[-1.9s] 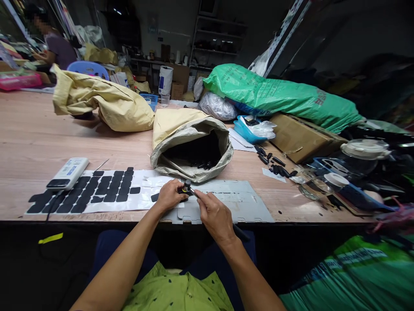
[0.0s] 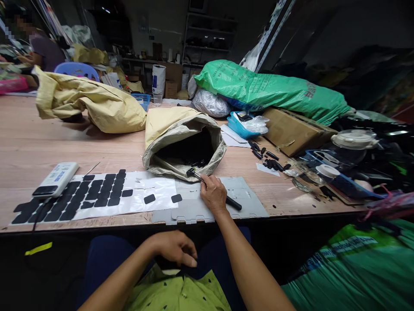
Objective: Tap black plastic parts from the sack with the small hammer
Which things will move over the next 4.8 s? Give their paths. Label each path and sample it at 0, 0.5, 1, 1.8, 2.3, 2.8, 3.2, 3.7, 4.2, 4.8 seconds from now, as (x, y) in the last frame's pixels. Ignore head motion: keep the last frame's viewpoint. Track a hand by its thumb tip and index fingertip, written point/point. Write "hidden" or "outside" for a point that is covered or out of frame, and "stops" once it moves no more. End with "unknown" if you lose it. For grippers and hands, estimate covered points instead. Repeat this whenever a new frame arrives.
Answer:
small hammer with black grip: (215, 190) (214, 190) (215, 189) (218, 191) (208, 208) (206, 209) (218, 194) stops
black plastic part: hidden hidden (186, 173) (180, 192) (179, 192) (179, 191) (181, 192) (187, 214) hidden hidden
left hand: (195, 263)/(197, 257) (187, 150)/(182, 153) (184, 177)/(181, 177) (184, 194)/(183, 190) (184, 194)/(185, 190) (183, 195)/(181, 192) (182, 195)/(181, 192) (191, 218)/(190, 215) unknown
right hand: (204, 182)/(201, 176) (204, 182)/(200, 176) (204, 182)/(201, 176) (206, 181)/(203, 175) (203, 202)/(198, 194) (197, 200)/(193, 193) (206, 185)/(204, 179) stops

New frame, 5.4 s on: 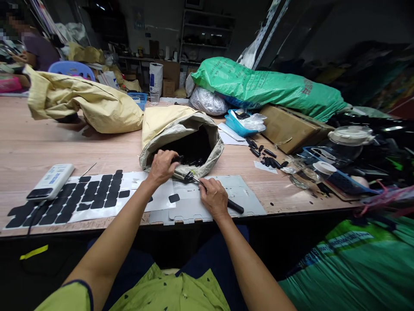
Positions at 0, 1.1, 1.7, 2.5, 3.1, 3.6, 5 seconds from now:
small hammer with black grip: (215, 194) (209, 201) (207, 205) (214, 191) stops
black plastic part: (177, 158) (179, 192) (179, 191) (181, 192) (180, 193) (190, 262) hidden
left hand: (177, 165)/(178, 161) (182, 195)/(184, 190) (182, 194)/(182, 191) (182, 195)/(182, 191) (181, 195)/(182, 192) (192, 267)/(193, 258) (185, 156)/(178, 155)
right hand: (202, 186)/(199, 180) (203, 196)/(199, 189) (199, 199)/(196, 192) (202, 181)/(200, 176) stops

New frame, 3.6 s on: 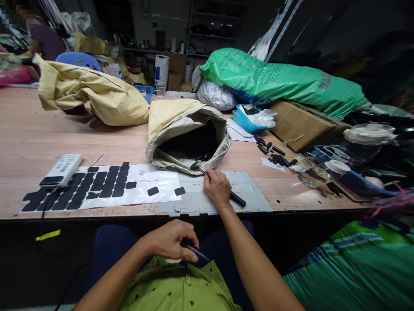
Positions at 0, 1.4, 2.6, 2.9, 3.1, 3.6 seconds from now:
small hammer with black grip: (219, 185) (219, 185) (216, 192) (211, 201) (211, 200) (219, 188)
left hand: (197, 255)/(198, 248) (192, 150)/(184, 149) (187, 187)/(187, 183) stops
right hand: (208, 176)/(205, 170) (208, 176)/(206, 170) (209, 184)/(205, 176) (205, 194)/(201, 185) (204, 193)/(200, 184) (209, 179)/(205, 171)

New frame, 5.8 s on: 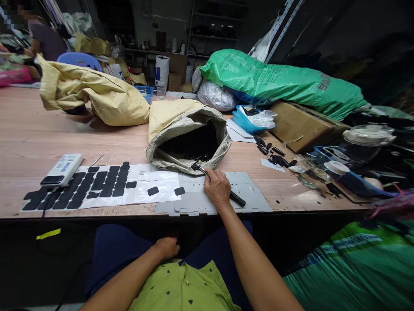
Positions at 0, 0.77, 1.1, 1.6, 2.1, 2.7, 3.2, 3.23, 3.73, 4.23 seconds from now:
small hammer with black grip: (219, 185) (219, 184) (219, 184) (220, 185) (211, 198) (207, 201) (220, 187) stops
black plastic part: hidden hidden (191, 178) (186, 185) stops
right hand: (209, 177)/(206, 169) (209, 177)/(206, 169) (208, 176)/(206, 169) (210, 175)/(207, 167) (206, 193)/(201, 181) (198, 193)/(194, 183) (209, 177)/(207, 171) stops

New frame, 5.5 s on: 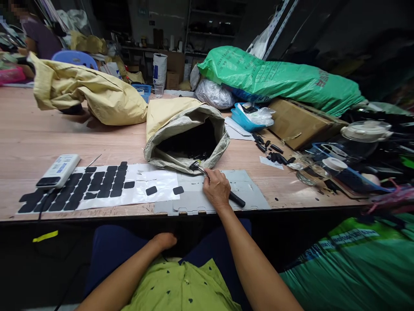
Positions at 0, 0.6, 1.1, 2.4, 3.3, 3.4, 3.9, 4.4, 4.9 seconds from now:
small hammer with black grip: (219, 185) (219, 186) (219, 185) (220, 186) (208, 197) (205, 201) (219, 185) stops
black plastic part: hidden hidden hidden (185, 184) (184, 183) (181, 183) (185, 184) (191, 195) hidden
right hand: (208, 178)/(205, 170) (208, 177)/(205, 170) (208, 177)/(205, 170) (210, 177)/(207, 169) (200, 192)/(194, 180) (198, 194)/(191, 183) (207, 176)/(204, 169) stops

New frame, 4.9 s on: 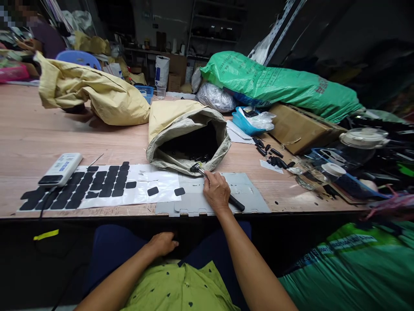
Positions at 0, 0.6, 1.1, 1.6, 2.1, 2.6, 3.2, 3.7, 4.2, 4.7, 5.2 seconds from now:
small hammer with black grip: (219, 188) (219, 189) (219, 189) (219, 188) (220, 188) (217, 196) (210, 202) (223, 188) stops
left hand: (177, 244)/(177, 240) (211, 171)/(211, 172) (207, 157)/(206, 157) (185, 186)/(184, 184) (188, 186)/(188, 183) (188, 185)/(189, 182) (187, 186)/(189, 184) (186, 186)/(187, 183) (188, 192)/(190, 188) (177, 248)/(179, 242) (206, 185)/(207, 185)
right hand: (208, 179)/(205, 172) (208, 180)/(205, 173) (208, 180)/(205, 172) (208, 180)/(205, 172) (208, 178)/(205, 172) (211, 190)/(207, 181) (202, 194)/(197, 186) (211, 179)/(208, 172) stops

